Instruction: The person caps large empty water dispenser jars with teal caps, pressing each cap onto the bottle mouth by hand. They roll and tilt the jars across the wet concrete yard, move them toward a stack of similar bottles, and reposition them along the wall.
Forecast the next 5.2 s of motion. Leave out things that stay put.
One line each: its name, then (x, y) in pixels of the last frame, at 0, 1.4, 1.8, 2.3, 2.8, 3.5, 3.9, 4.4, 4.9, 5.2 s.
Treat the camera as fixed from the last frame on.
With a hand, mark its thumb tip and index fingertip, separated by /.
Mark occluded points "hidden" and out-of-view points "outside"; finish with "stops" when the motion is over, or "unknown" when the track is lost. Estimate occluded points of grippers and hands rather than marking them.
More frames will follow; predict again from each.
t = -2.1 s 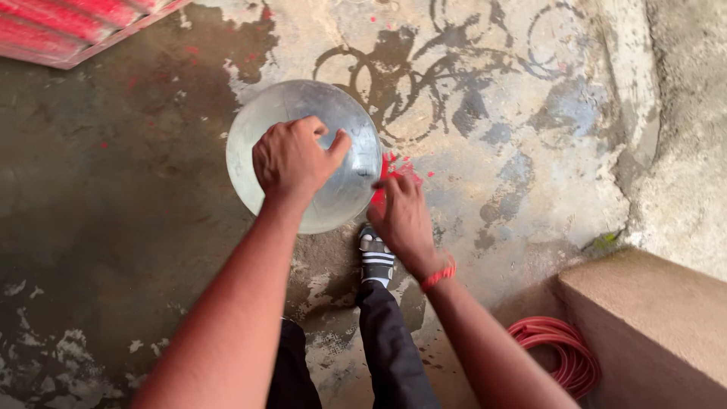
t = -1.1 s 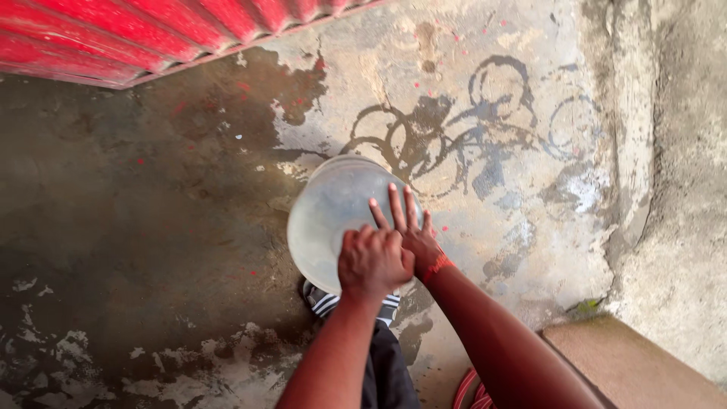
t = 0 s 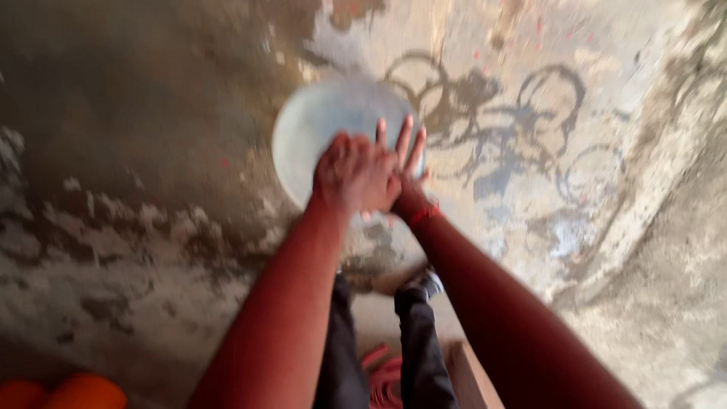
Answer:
large clear water jar with teal cap: (346, 151) (368, 112) (366, 106) (366, 110) (367, 114) (381, 139) (407, 156) (475, 159) (588, 221) (566, 197)
left hand: (389, 182)/(386, 161) (413, 149)/(414, 126) (411, 149)/(417, 100) (415, 145)/(433, 63) (426, 126)/(415, 101) (345, 167)/(395, 164) (374, 165)/(408, 149) (467, 228)/(442, 214) (566, 242)/(610, 241) (545, 191)/(553, 175)
right hand: (347, 205)/(378, 121) (376, 155)/(401, 98) (381, 158)/(399, 98) (381, 162)/(401, 98) (381, 155)/(375, 84) (354, 160)/(362, 145) (393, 179)/(396, 170) (505, 270)/(522, 260) (542, 256)/(603, 242) (530, 258)/(617, 212)

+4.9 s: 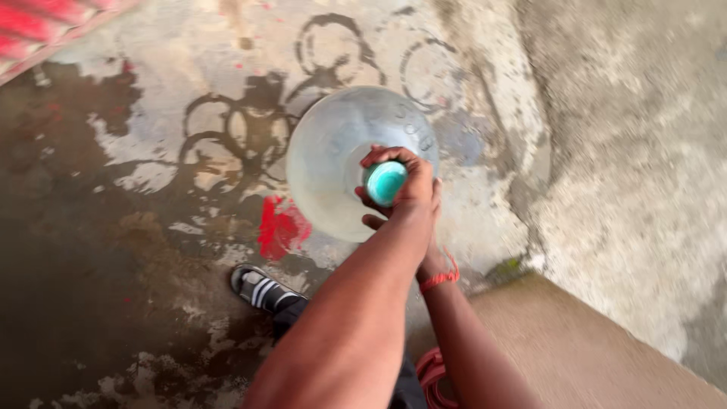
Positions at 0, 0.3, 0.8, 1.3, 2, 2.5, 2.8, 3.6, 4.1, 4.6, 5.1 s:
large clear water jar with teal cap: (362, 162) (324, 158) (329, 156) (331, 161) (327, 158) (326, 158) (331, 158) (329, 156) (317, 137) (327, 156) (366, 145)
left hand: (356, 196)/(401, 162) (307, 166)/(304, 148) (371, 183)/(335, 163) (369, 168)/(356, 169) (366, 172)/(353, 177) (380, 167)/(370, 165) (397, 177)/(383, 169) (394, 171)/(380, 173) (392, 155)/(370, 103) (302, 216)/(347, 207) (330, 186)/(350, 158)
right hand: (365, 218)/(383, 172) (346, 230)/(375, 136) (363, 228)/(374, 136) (366, 226)/(372, 135) (368, 230)/(372, 141) (387, 169)/(376, 136) (398, 169)/(387, 117) (406, 163)/(384, 116) (367, 99)/(366, 78) (322, 190)/(318, 175) (347, 195)/(341, 185)

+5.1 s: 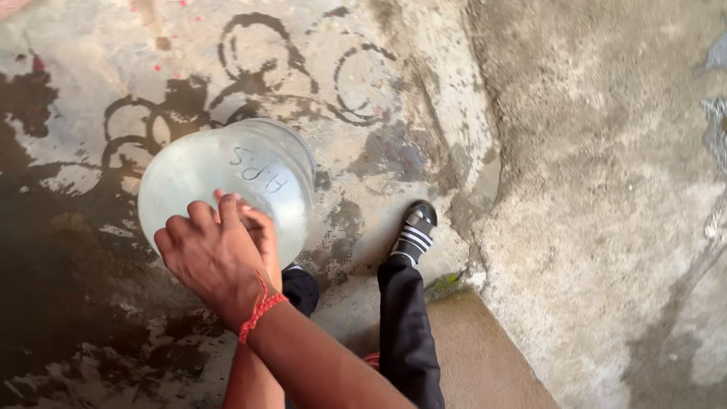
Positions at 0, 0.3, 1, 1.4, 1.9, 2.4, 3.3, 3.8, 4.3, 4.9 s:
large clear water jar with teal cap: (229, 193) (293, 195) (429, 114) (547, 60) (554, 48) (535, 46) (522, 79) (547, 54) (546, 40) (557, 43)
left hand: (185, 238)/(207, 209) (281, 236)/(308, 221) (396, 173)/(372, 132) (585, 77)/(573, 50) (603, 48)/(572, 37) (569, 55)/(550, 46) (574, 26)/(553, 10) (614, 50)/(596, 32) (617, 62)/(603, 37) (550, 64)/(542, 32)
right hand: (196, 253)/(189, 242) (301, 253)/(300, 229) (385, 165)/(364, 151) (587, 11)/outside (549, 56)/(575, 18) (529, 45)/(551, 26) (562, 47)/(566, 30) (576, 67)/(569, 33) (537, 70)/(528, 40) (540, 68)/(552, 20)

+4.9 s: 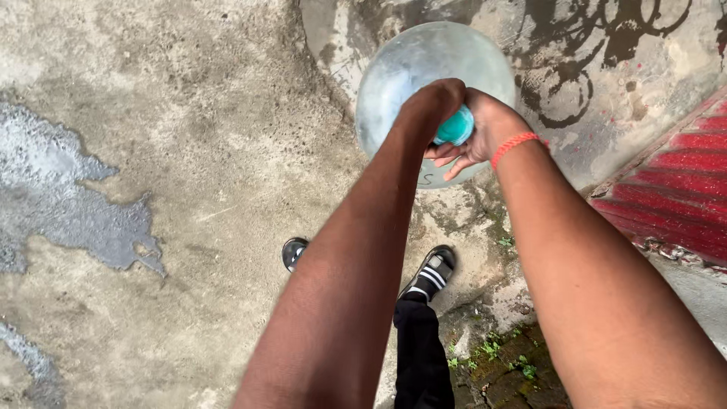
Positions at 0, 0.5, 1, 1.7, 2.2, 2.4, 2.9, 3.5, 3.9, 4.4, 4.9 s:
large clear water jar with teal cap: (435, 102) (411, 139) (385, 167) (354, 163) (362, 167) (356, 166) (358, 157) (367, 142) (370, 142) (360, 157) (355, 153)
left hand: (472, 67)/(474, 97) (411, 180)/(423, 206) (412, 194)/(452, 174) (312, 157)/(294, 131) (342, 138)/(332, 115) (370, 136)/(342, 130) (391, 136)/(369, 148) (364, 161)/(352, 145) (353, 158)/(349, 159) (375, 134)/(357, 146) (342, 183)/(344, 144)
right hand: (438, 80)/(424, 129) (401, 173)/(409, 197) (411, 194)/(414, 167) (332, 171)/(333, 157) (383, 145)/(376, 135) (395, 123)/(418, 97) (376, 149)/(413, 113) (379, 150)/(404, 121) (378, 142)/(407, 115) (377, 129)/(408, 109) (374, 131)/(422, 122)

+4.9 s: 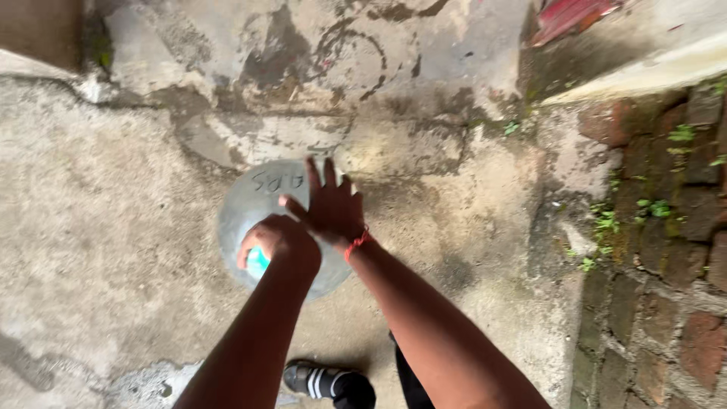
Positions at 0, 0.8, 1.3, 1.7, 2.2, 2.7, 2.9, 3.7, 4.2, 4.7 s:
large clear water jar with teal cap: (289, 227) (286, 239) (227, 292) (185, 361) outside outside outside outside outside outside
left hand: (303, 255)/(280, 227) (302, 276)/(277, 263) (279, 343)/(279, 351) (227, 401)/(257, 378) outside outside outside outside outside outside
right hand: (281, 202)/(311, 154) (335, 251)/(361, 203) (232, 309)/(260, 251) (208, 389)/(181, 330) outside outside outside outside (151, 403)/outside outside

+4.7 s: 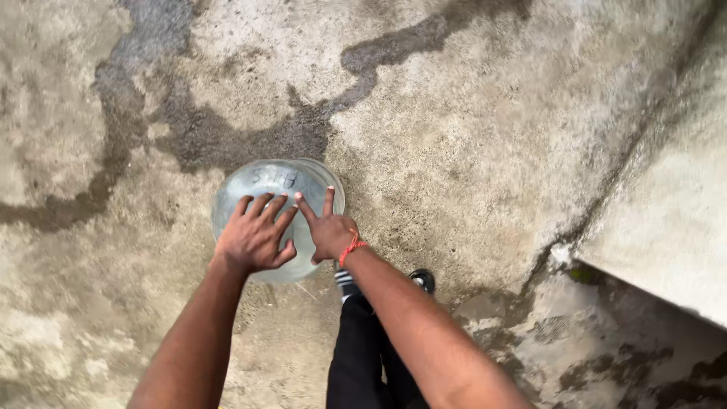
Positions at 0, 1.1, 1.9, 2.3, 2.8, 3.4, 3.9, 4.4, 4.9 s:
large clear water jar with teal cap: (277, 219) (286, 215) (289, 212) (288, 211) (284, 211) (286, 209) (278, 176) (248, 127) (178, 67)
left hand: (291, 242)/(291, 207) (308, 183)/(273, 185) (269, 200)/(271, 216) (269, 193)/(274, 208) (252, 196)/(255, 212) (379, 184)/(364, 154) (299, 192)/(275, 172) (288, 49)/(307, 96) (228, 9)/(226, 99)
right hand: (315, 266)/(302, 194) (317, 187)/(280, 172) (318, 189)/(290, 180) (327, 175)/(291, 172) (314, 166)/(291, 169) (305, 226)/(302, 227) (289, 180)/(289, 173) (286, 53)/(286, 73) (246, 15)/(269, 54)

